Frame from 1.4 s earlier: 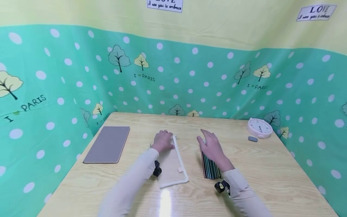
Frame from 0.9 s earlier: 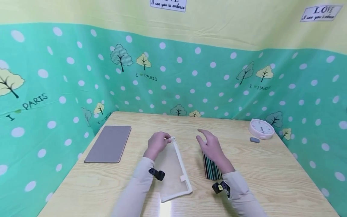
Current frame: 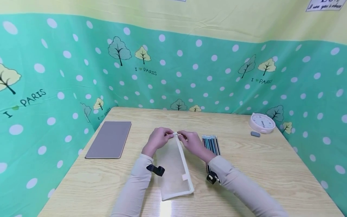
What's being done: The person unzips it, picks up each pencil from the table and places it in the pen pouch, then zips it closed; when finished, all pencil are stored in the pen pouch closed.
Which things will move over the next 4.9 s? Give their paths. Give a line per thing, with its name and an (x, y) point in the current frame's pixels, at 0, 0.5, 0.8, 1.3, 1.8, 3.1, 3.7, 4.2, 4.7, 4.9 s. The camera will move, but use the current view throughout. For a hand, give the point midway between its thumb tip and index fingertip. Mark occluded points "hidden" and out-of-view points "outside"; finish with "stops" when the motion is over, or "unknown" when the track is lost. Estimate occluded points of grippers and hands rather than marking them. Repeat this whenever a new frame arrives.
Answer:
white mesh zip pen pouch: (173, 168) (169, 170) (171, 166) (160, 155) (162, 155) (174, 140) stops
left hand: (172, 136) (172, 138) (165, 134) (148, 127) (149, 126) (171, 141) (170, 139) stops
right hand: (175, 136) (178, 142) (177, 148) (180, 168) (184, 169) (177, 159) (210, 141) (219, 144) stops

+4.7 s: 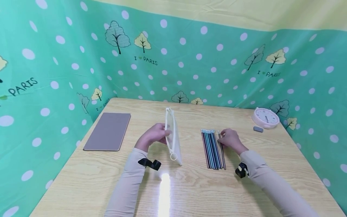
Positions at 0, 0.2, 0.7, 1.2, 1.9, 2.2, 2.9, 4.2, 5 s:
black striped pencil: (221, 150) (222, 150) (221, 140) (207, 133) (183, 126) (180, 126) (183, 129) stops
right hand: (220, 138) (221, 137) (225, 125) (213, 118) (190, 110) (187, 110) (190, 114) (183, 117) (182, 117)

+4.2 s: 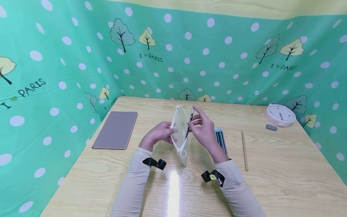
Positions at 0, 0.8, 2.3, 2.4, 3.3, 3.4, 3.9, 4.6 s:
black striped pencil: (189, 127) (188, 126) (187, 127) (187, 127) (182, 132) stops
right hand: (189, 115) (188, 116) (186, 117) (186, 117) (229, 122) (232, 127) (243, 137) (243, 137)

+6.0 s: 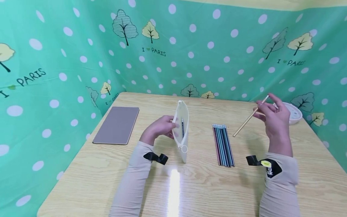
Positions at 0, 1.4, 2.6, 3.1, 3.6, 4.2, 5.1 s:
yellow wooden pencil: (251, 116) (250, 112) (248, 110) (226, 111) (206, 118) (200, 122) (197, 124)
right hand: (265, 96) (265, 92) (266, 91) (243, 94) (219, 101) (204, 106) (198, 110)

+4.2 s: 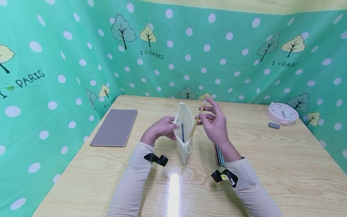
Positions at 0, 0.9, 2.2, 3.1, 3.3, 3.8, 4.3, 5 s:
right hand: (201, 106) (195, 110) (194, 112) (192, 117) (191, 119) (188, 122) (214, 123) (223, 129)

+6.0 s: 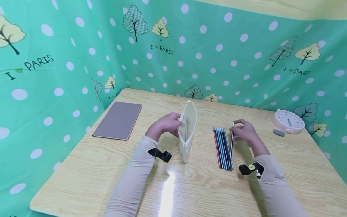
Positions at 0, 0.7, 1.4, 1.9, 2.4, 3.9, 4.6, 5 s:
dark blue striped pencil: (232, 145) (229, 133) (224, 134) (220, 134) (216, 128) (209, 121) (204, 123) (200, 124)
right hand: (231, 125) (235, 113) (229, 112) (225, 111) (227, 108) (225, 103) (209, 108) (203, 113)

